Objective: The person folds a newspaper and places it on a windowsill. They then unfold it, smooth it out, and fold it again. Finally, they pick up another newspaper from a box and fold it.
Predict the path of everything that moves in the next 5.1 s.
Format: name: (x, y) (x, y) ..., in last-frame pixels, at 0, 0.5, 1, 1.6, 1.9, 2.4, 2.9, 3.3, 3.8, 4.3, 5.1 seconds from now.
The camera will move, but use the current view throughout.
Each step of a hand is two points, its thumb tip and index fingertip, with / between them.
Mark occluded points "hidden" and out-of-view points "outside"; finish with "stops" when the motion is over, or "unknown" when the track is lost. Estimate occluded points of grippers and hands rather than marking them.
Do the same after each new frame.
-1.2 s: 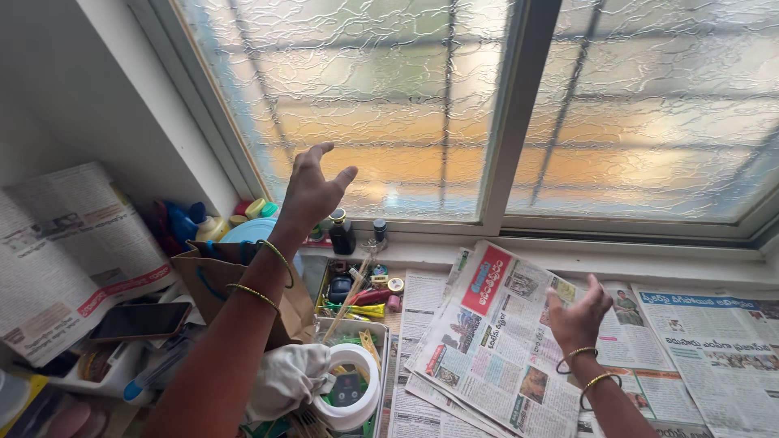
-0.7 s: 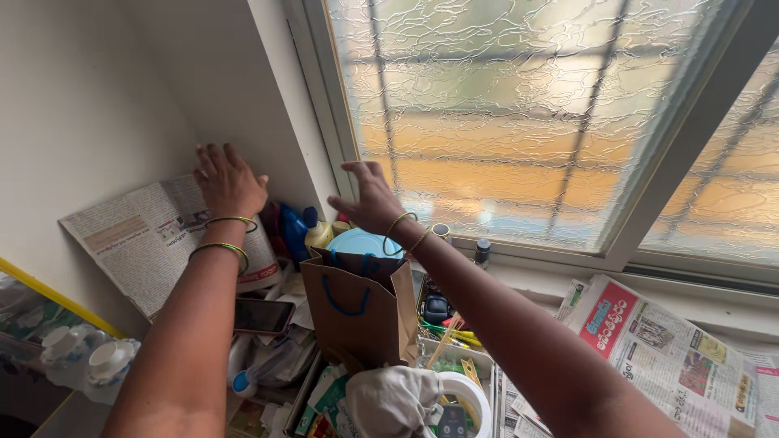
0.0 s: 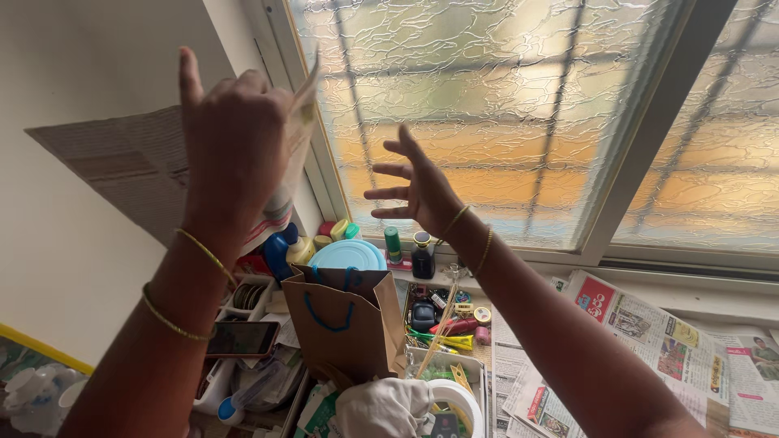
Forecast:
loose newspaper sheet: (164, 170) (747, 306) (701, 409) (640, 390) (621, 388) (637, 386) (682, 392) (711, 367) (630, 346) (577, 239) (458, 255)
stack of newspapers with red masthead: (639, 353) (639, 353) (639, 353) outside (648, 411) (673, 404) (742, 413) outside (678, 379) (595, 256) (456, 260)
brown paper bag with blue handles: (347, 322) (347, 322) (347, 322) (347, 322) (347, 322) (347, 322) (347, 322) (347, 322) (347, 322) (347, 322) (367, 335)
left hand: (288, 112)/(270, 124) (715, 399)/(723, 401) (587, 387)/(597, 381) (538, 337)/(518, 323) (552, 336)/(524, 324) (579, 349)/(552, 311) (660, 356)/(666, 308) (641, 324)/(630, 306) (522, 308)/(524, 303) (357, 254)/(337, 271) (316, 349)/(291, 294)
right hand: (406, 134)/(387, 146) (778, 211)/(742, 194) (753, 415)/(735, 403) (692, 399)/(752, 396) (676, 388)/(724, 382) (694, 393)/(727, 369) (699, 430)/(692, 364) (771, 376)/(758, 354) (701, 362)/(671, 333) (632, 238)/(608, 220) (466, 193)/(443, 201)

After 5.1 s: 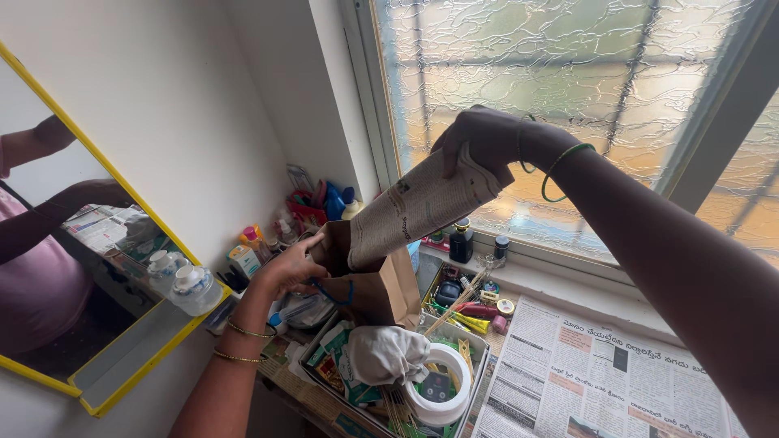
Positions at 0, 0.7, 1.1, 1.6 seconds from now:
loose newspaper sheet: (420, 207) (352, 228) (351, 233) (366, 210)
stack of newspapers with red masthead: (420, 212) (352, 228) (351, 233) (366, 210)
brown paper bag with blue handles: (371, 280) (374, 291) (372, 289) (415, 289)
left hand: (327, 276)/(321, 233) (339, 248)/(338, 236) (338, 247)/(340, 235) (449, 184)/(458, 131)
right hand: (468, 171)/(445, 174) (351, 171)/(344, 197) (339, 203)/(331, 202) (515, 184)/(514, 153)

